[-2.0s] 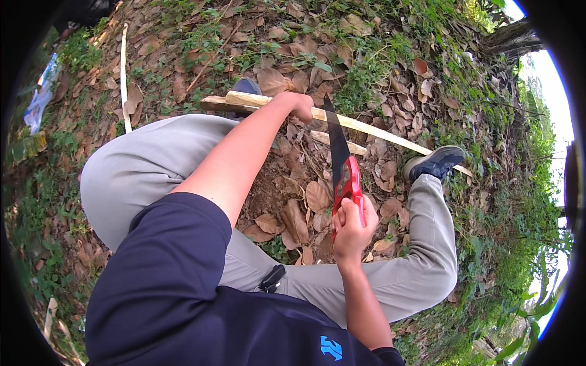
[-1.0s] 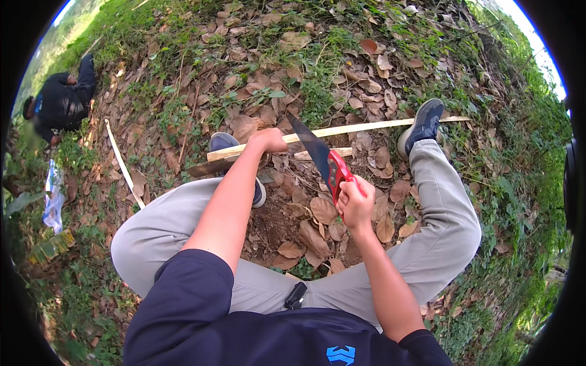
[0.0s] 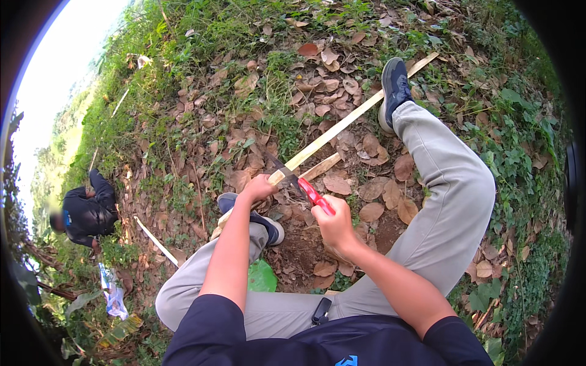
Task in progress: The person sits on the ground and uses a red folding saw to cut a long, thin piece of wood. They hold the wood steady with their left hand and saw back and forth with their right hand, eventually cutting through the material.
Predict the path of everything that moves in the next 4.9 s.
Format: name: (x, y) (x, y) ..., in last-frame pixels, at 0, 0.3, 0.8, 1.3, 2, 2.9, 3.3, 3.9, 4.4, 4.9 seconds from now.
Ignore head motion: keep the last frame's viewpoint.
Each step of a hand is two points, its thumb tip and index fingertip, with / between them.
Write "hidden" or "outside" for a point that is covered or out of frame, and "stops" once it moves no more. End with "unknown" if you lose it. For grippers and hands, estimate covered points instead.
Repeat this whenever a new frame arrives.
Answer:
red-handled saw: (300, 185) (295, 191) (292, 195) (298, 182) (294, 178) (293, 180) (300, 199) (307, 189) (298, 196) (292, 199)
right hand: (313, 208)/(321, 215) (313, 219)/(321, 225) (307, 224)/(316, 226) (315, 206)/(325, 215) (309, 203)/(319, 210) (311, 205)/(319, 210) (316, 225)/(325, 227) (331, 204)/(339, 211) (318, 222)/(329, 229) (312, 227)/(321, 231)

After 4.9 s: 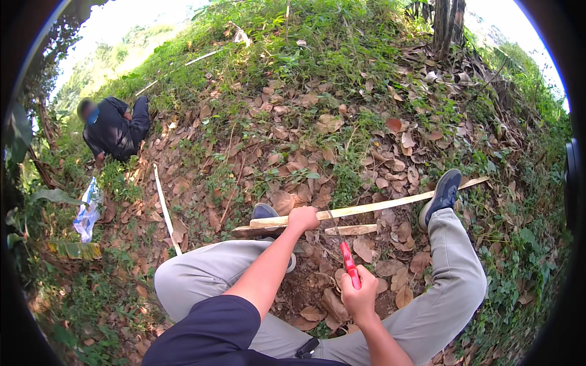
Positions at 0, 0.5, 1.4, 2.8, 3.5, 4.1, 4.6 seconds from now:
red-handled saw: (343, 245) (345, 244) (339, 254) (342, 243) (350, 246) (352, 246) (357, 246)
right hand: (347, 275)/(352, 282) (354, 273)/(359, 280) (340, 281)/(345, 283) (345, 264)/(349, 275) (353, 270)/(357, 281) (358, 264)/(361, 276) (368, 269)/(372, 281)

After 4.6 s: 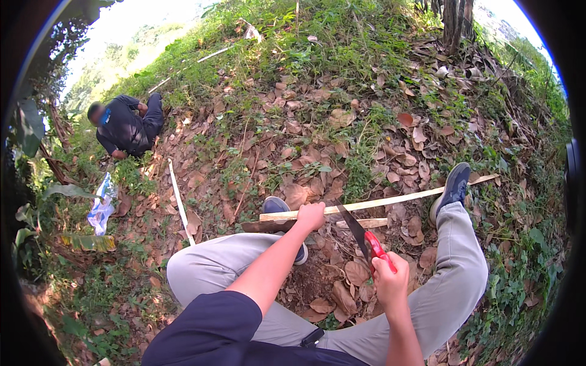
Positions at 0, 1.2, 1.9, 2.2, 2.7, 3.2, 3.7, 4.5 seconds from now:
red-handled saw: (365, 238) (353, 235) (350, 246) (355, 241) (346, 245) (338, 245) (341, 241) (344, 235)
left hand: (320, 216)/(319, 211) (322, 217)/(322, 210) (320, 214)/(322, 209) (320, 215)/(322, 210) (316, 216)/(318, 210) (309, 214)/(313, 210) stops
right hand: (375, 260)/(379, 272) (360, 259)/(368, 271) (352, 271)/(360, 280) (360, 266)/(368, 275) (350, 271)/(358, 279) (343, 271)/(351, 279) (345, 266)/(352, 275) (346, 257)/(349, 267)

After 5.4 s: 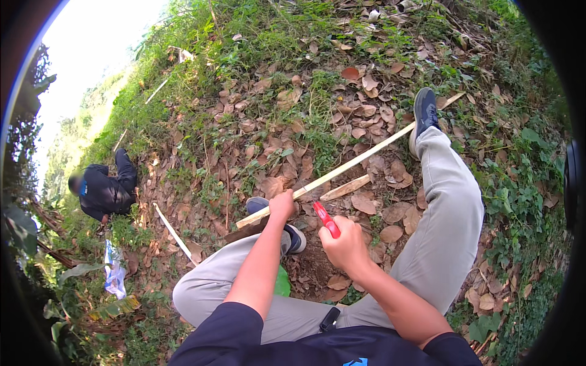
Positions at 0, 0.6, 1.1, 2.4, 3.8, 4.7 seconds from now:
red-handled saw: (318, 207) (318, 193) (315, 196) (323, 205) (321, 200) (323, 212)
left hand: (289, 202)/(289, 197) (291, 200)/(292, 194) (291, 200)/(290, 195) (292, 202)/(291, 195) (292, 205)/(291, 196) (305, 204)/(295, 197)
right hand: (326, 226)/(334, 234) (327, 212)/(333, 220) (323, 214)/(330, 221) (333, 224)/(340, 232) (335, 215)/(343, 224) (339, 233)/(351, 239)

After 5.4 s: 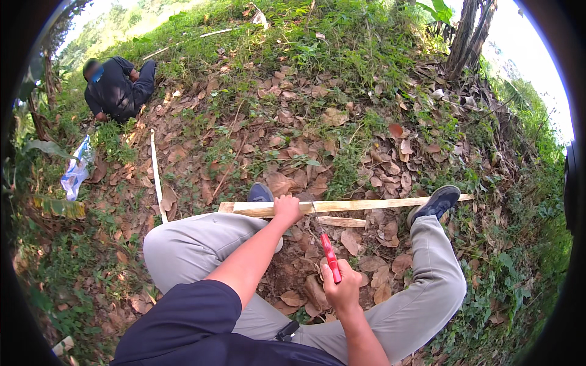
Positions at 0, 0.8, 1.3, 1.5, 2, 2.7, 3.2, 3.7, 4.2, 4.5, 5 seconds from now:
red-handled saw: (325, 240) (377, 196) (348, 105) (341, 81) (327, 81) (326, 68) (314, 63) (322, 84) (380, 223) (381, 217) (367, 228)
long pale wood strip: (353, 205) (349, 205) (342, 205) (338, 207) (335, 208) (336, 208) (335, 208) (339, 207) (339, 206) (345, 204) (345, 206)
left hand: (298, 211)/(295, 206) (298, 213)/(294, 206) (312, 218)/(304, 206) (314, 218)/(307, 208) (309, 217)/(307, 214) (308, 217)/(308, 213) (307, 217)/(308, 214) (311, 218)/(309, 213) (306, 217)/(303, 208) (304, 215)/(301, 208) (307, 214)/(307, 203)
right hand: (325, 266)/(333, 270) (385, 241)/(385, 248) (358, 122)/(366, 123) (347, 101)/(354, 97) (332, 99)/(335, 98) (330, 84)/(330, 82) (326, 77)/(324, 72) (335, 108)/(338, 103) (393, 249)/(396, 252) (391, 247)/(396, 252) (378, 251)/(383, 255)

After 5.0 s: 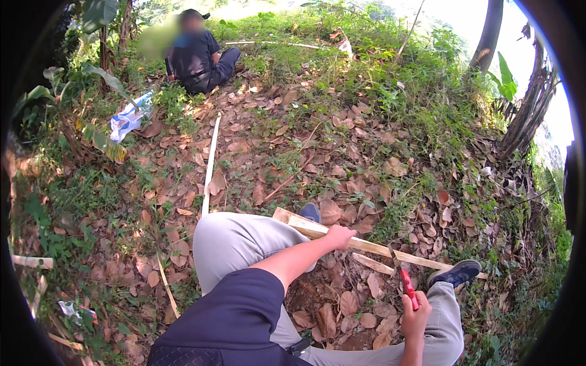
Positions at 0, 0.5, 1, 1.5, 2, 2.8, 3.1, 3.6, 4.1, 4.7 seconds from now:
red-handled saw: (404, 274) (399, 273) (407, 272) (406, 273) (403, 275) (397, 273) (402, 284) (447, 279) (442, 287) (443, 290)
long pale wood strip: (381, 250) (384, 251) (383, 249) (386, 249) (385, 250) (383, 249) (383, 248) (382, 249) (387, 260) (387, 255)
right hand: (407, 296)/(409, 301) (402, 297)/(405, 301) (408, 296)/(409, 300) (406, 298)/(408, 301) (402, 298)/(407, 301) (397, 298)/(402, 301) (398, 316)/(404, 320) (440, 313)/(444, 317) (444, 310)/(439, 315) (444, 318)/(440, 321)

